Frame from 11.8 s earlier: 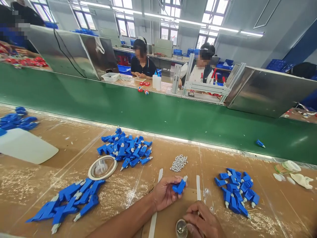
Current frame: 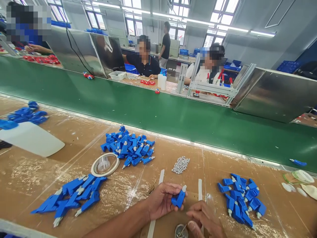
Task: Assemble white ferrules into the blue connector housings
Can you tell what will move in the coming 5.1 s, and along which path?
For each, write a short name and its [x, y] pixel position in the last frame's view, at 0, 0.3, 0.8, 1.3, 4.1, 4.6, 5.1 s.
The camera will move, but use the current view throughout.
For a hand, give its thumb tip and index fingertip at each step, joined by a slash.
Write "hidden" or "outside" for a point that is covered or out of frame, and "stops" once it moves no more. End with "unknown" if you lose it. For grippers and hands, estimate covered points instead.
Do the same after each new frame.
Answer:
left hand: [181, 192]/[185, 196] [180, 191]/[183, 193] [180, 192]/[183, 192] [180, 192]/[183, 192] [185, 191]/[179, 200] [185, 190]/[180, 200] [186, 192]/[185, 199]
right hand: [191, 221]/[185, 219] [191, 167]/[187, 170] stops

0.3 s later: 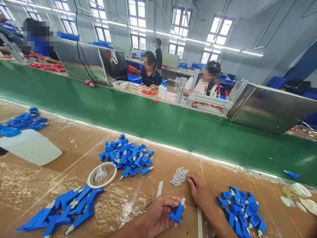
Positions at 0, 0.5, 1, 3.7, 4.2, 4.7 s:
blue connector housing with white tip: [178, 212] [180, 213] [180, 214] [179, 216] [179, 216] [184, 217]
left hand: [178, 205]/[182, 206] [178, 205]/[182, 206] [179, 206]/[182, 206] [184, 204]/[178, 215] [184, 204]/[178, 214] [185, 205]/[183, 214]

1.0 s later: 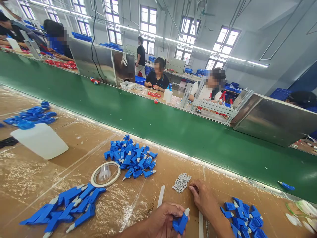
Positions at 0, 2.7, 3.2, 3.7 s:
left hand: [181, 215]/[184, 215] [187, 213]/[180, 224] [187, 213]/[180, 223] [188, 214]/[186, 223]

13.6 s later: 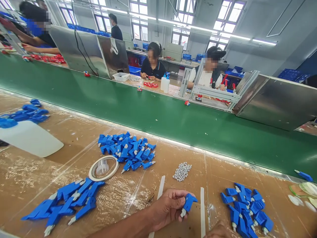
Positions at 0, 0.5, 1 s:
blue connector housing with white tip: [188, 204] [175, 178] [174, 173]
left hand: [187, 200]/[194, 200] [175, 178]/[177, 174] [175, 172]/[176, 171]

